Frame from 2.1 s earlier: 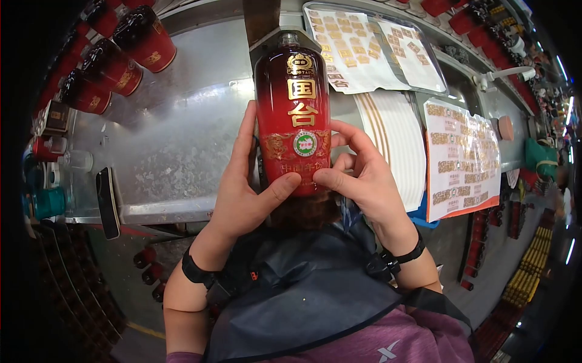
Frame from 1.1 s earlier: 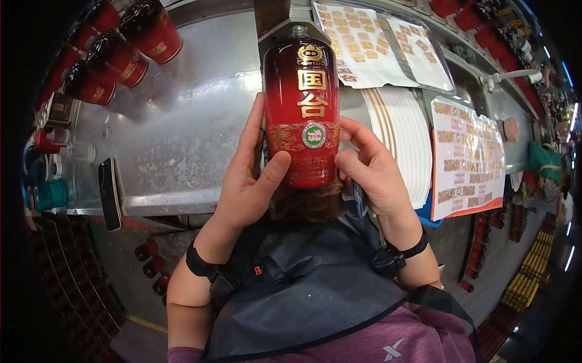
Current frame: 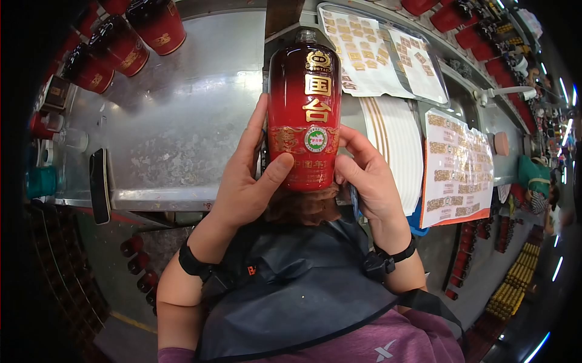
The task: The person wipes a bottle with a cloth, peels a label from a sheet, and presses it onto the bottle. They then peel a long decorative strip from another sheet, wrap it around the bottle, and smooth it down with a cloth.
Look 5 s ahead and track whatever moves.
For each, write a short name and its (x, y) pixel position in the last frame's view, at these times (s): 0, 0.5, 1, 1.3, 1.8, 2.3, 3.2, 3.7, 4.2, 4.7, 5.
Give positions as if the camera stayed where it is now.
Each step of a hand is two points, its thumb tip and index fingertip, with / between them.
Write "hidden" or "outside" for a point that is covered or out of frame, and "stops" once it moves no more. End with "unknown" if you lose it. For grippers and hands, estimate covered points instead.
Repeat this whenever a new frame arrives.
dark blue plastic scraper: (356, 203) (351, 205) (352, 204) (353, 203) (353, 203) (378, 165) (362, 163) (310, 176) (323, 165) (376, 160) (380, 158)
left hand: (291, 155)/(267, 100) (287, 154)/(267, 103) (287, 154)/(267, 102) (288, 156)/(266, 102) (298, 173)/(263, 102) unknown
right hand: (331, 160)/(330, 126) (325, 169)/(329, 125) (327, 165)/(329, 126) (330, 164)/(329, 127) (328, 162)/(327, 127) (400, 123)/(366, 121) (359, 167)/(373, 129) (313, 185)/(295, 158) (323, 174)/(313, 152) (369, 166)/(376, 148) (372, 163)/(378, 146)

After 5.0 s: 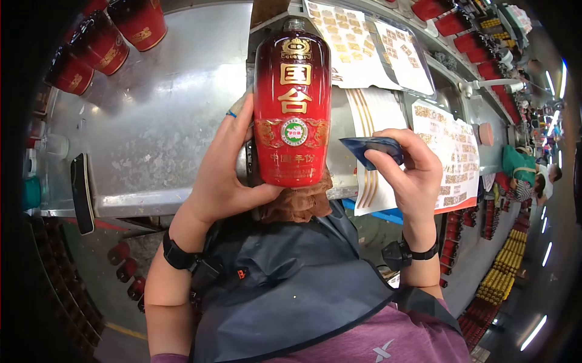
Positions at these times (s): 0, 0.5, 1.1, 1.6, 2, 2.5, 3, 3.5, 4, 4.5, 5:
dark blue plastic scraper: (373, 150) (337, 160) (308, 168) (281, 192) (296, 183) (337, 169) (370, 155) (338, 153) (398, 147) (422, 221) (373, 231)
long gold decorative strip: (372, 130) (372, 130) (372, 130) (372, 130) (372, 130) (372, 130) (372, 130) (372, 130) (372, 130) (372, 130) (395, 155)
left hand: (280, 179)/(253, 93) (279, 180)/(251, 93) (277, 179)/(258, 101) (279, 175)/(257, 100) (280, 176)/(255, 100) (279, 180)/(256, 100) (278, 180)/(250, 95) (278, 179)/(252, 95) (277, 178)/(257, 105) (290, 188)/(314, 149) (280, 197)/(273, 148)
right hand: (364, 155)/(370, 138) (332, 171)/(332, 146) (331, 207)/(310, 182) (303, 225)/(271, 204) (314, 222)/(288, 202) (336, 168)/(343, 153) (368, 153)/(371, 141) (329, 167)/(327, 143) (401, 139)/(405, 124) (422, 190)/(412, 210) (370, 199)/(364, 211)

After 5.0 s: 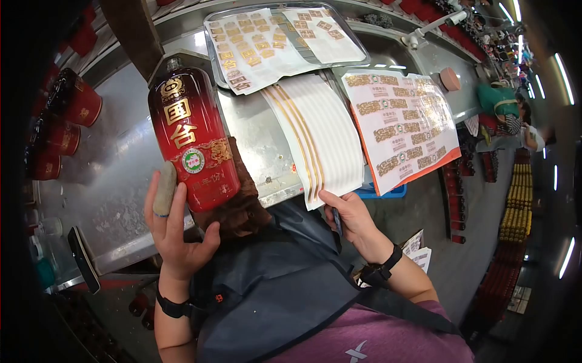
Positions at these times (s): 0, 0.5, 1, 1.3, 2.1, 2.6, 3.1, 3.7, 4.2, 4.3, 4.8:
dark blue plastic scraper: (337, 221) hidden hidden hidden hidden (259, 224) (271, 228) (270, 229) stops
long gold decorative strip: (311, 141) (324, 166) (390, 324) (328, 246) (173, 255) (178, 224) (177, 220) stops
left hand: (211, 220)/(181, 182) (196, 229)/(175, 188) (297, 317)/(322, 260) (216, 263)/(218, 254) (206, 239)/(206, 227) (188, 216)/(189, 215) (189, 215)/(191, 215) (188, 213)/(190, 214) (185, 211)/(186, 214) (187, 212)/(189, 213) (191, 210)/(191, 212)
right hand: (323, 190)/(322, 203) (376, 214)/(371, 210) (401, 295)/(384, 283) (371, 230)/(357, 218) (231, 237)/(234, 226) (227, 203)/(235, 202) (228, 197)/(238, 199) stops

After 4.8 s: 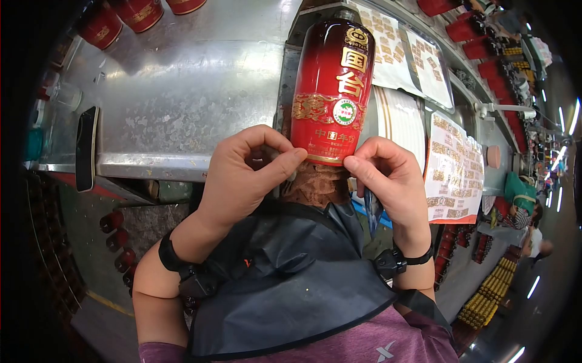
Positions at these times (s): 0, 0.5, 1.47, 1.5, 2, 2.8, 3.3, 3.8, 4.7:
dark blue plastic scraper: (371, 211) (370, 210) (369, 210) (368, 209) (369, 209) (367, 207) (369, 197) stops
long gold decorative strip: (325, 159) (324, 159) (323, 159) (323, 159) (322, 159) (321, 157) (330, 157) (336, 159) (323, 157)
left hand: (300, 156)/(294, 157) (300, 153)/(292, 157) (298, 153)/(290, 157) (298, 153)/(290, 157) (296, 152)/(288, 157) (290, 157)/(273, 99) (307, 169)/(283, 97) unknown

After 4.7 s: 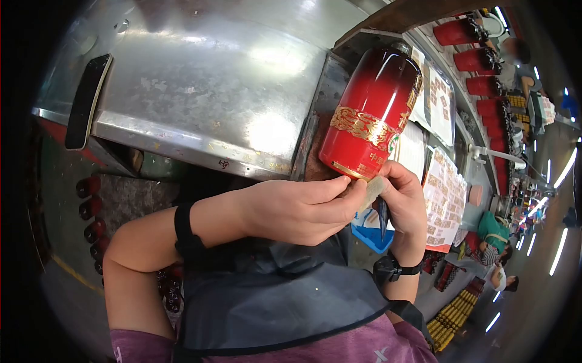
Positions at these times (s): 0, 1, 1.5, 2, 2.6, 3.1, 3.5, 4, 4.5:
dark blue plastic scraper: (383, 216) (384, 217) (386, 218) (386, 218) (393, 225) (390, 227) (399, 232) (395, 229) (392, 227)
long gold decorative strip: (351, 172) (353, 174) (357, 178) (360, 177) (361, 178) (357, 177) (369, 181) (365, 180) (363, 179)
left hand: (336, 211)/(349, 197) (298, 201)/(322, 180) (322, 201)/(339, 187) (331, 199)/(356, 195) (352, 170)/(395, 133) (349, 169)/(386, 117) stops
right hand: (373, 177)/(372, 180) (372, 178)/(372, 181) (371, 177)/(374, 183) (370, 179)/(371, 183) (381, 186)/(379, 189) (377, 186)/(381, 189) (386, 195)/(387, 196) (384, 188)/(386, 193) (382, 184)/(384, 189)

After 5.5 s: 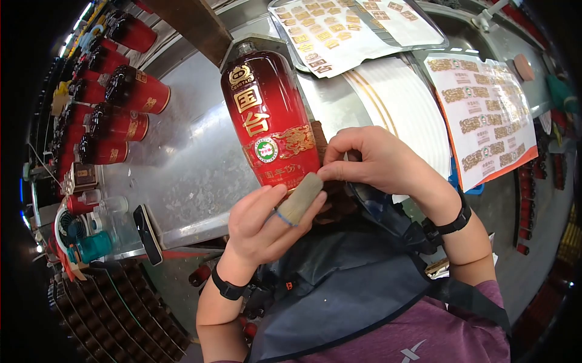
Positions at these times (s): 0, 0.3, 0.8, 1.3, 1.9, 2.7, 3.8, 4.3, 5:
dark blue plastic scraper: (373, 202) (373, 203) (371, 201) (373, 203) (380, 212) (375, 206) stops
left hand: (300, 207)/(319, 199) (286, 220)/(304, 211) (294, 215)/(316, 205) (306, 207)/(324, 193) (296, 184)/(241, 136) (294, 183)/(237, 139) (282, 211)/(253, 183) (292, 211)/(308, 203) (302, 194)/(295, 166)
right hand: (325, 176)/(333, 171) (322, 179)/(335, 172) (320, 180)/(335, 172) (320, 181)/(333, 173) (329, 189)/(342, 179) (323, 181)/(335, 174) (319, 179)/(333, 170) (318, 180)/(332, 169) (318, 182)/(331, 176)

